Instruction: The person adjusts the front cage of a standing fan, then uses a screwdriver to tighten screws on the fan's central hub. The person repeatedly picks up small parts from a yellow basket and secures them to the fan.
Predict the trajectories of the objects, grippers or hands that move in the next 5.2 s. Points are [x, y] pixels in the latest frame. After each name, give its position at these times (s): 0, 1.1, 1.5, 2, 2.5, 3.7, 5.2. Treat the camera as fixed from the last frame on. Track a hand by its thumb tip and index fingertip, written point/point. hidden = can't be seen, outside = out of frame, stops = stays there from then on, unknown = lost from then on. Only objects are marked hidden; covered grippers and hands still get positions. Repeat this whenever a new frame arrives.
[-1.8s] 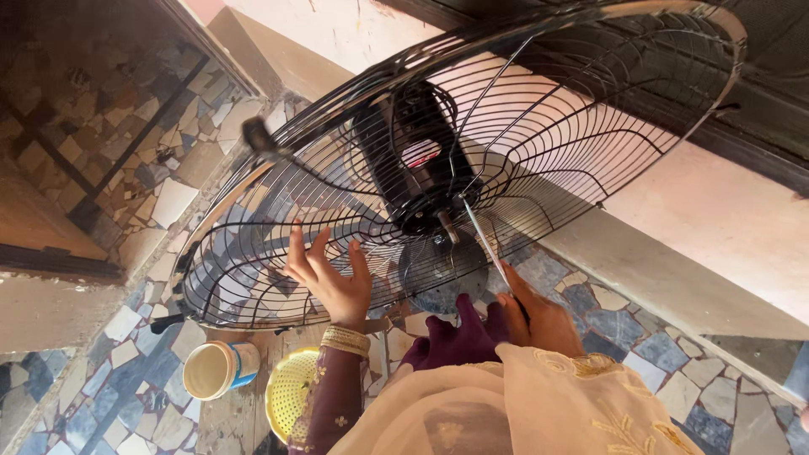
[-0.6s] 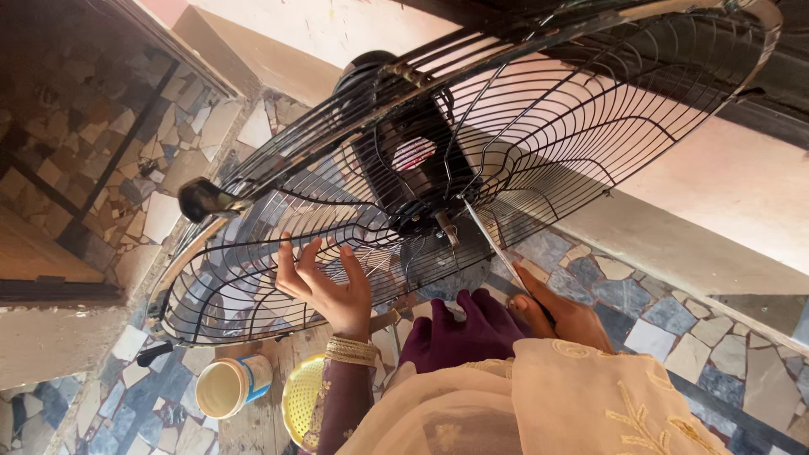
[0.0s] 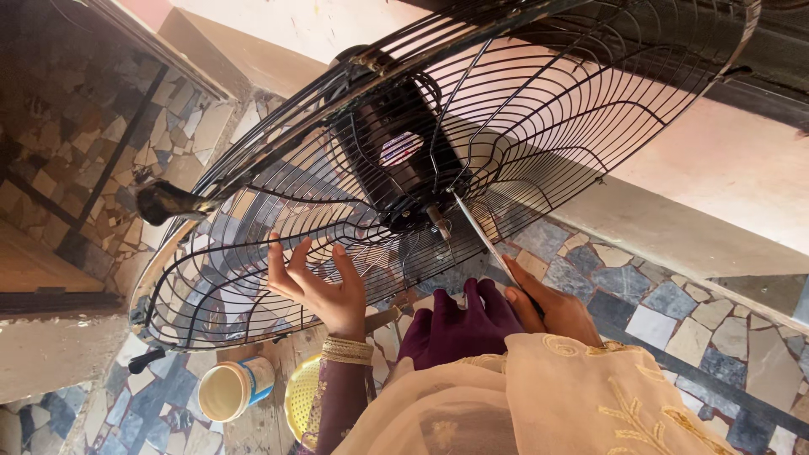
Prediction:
black-handled screwdriver: [501, 262] [499, 260] [500, 258] [490, 258] [486, 253] [483, 349] outside
black wire fan cage: [436, 174] [434, 172] [435, 170] [430, 166] [424, 158] [468, 170] [468, 170]
left hand: [333, 246]/[306, 241] [335, 244]/[308, 239] [336, 244]/[309, 238] [336, 244]/[309, 238] [340, 239]/[315, 233] [494, 406]/[473, 386] outside
right hand: [508, 294]/[510, 256] [509, 290]/[509, 253] [509, 288]/[510, 252] [502, 289]/[497, 262] [497, 272]/[477, 257] [480, 401]/[469, 388] [379, 422]/[381, 417]

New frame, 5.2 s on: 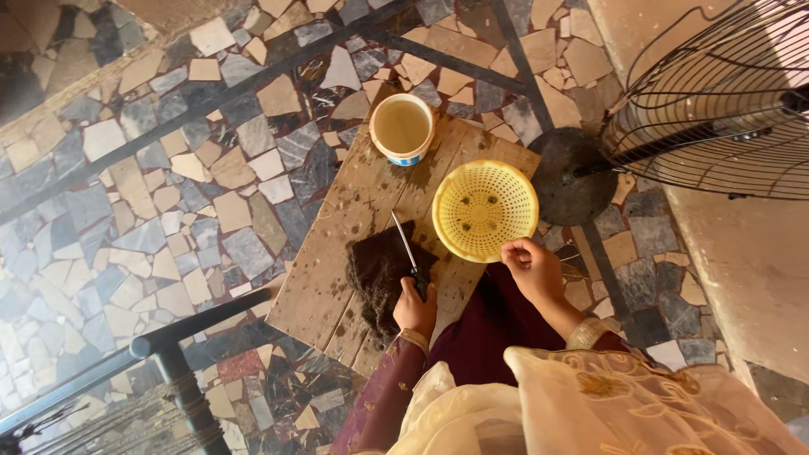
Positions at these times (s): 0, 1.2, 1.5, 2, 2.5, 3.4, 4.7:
black-handled screwdriver: [411, 258] [439, 228] [439, 228] [439, 228] [439, 228] [439, 228] hidden
black wire fan cage: [720, 120] [720, 120] [720, 120] [720, 120] [720, 120] [720, 120] [773, 65]
small metal screw: hidden hidden [482, 222] [552, 249] [750, 246] outside [808, 85]
left hand: [432, 284]/[413, 282] [434, 285]/[422, 279] [437, 277]/[423, 272] [544, 257]/[546, 246] [753, 257]/[765, 248] outside [783, 88]/outside
right hand: [503, 252]/[505, 250] [493, 217]/[488, 211] [481, 229]/[482, 222] [560, 260]/[559, 241] [742, 257]/[743, 248] outside outside

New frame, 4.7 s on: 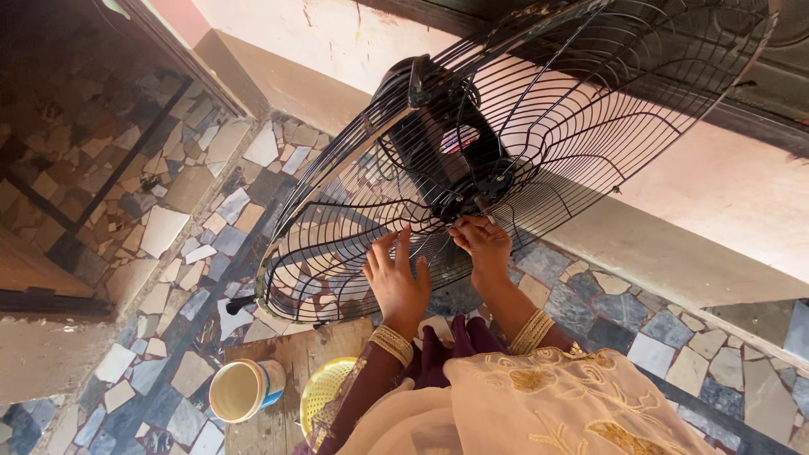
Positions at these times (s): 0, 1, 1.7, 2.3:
black wire fan cage: [487, 171] [479, 171] [479, 172] [463, 173]
left hand: [420, 259]/[405, 228] [421, 258]/[407, 229] [421, 250]/[407, 233] [417, 237]/[407, 241]

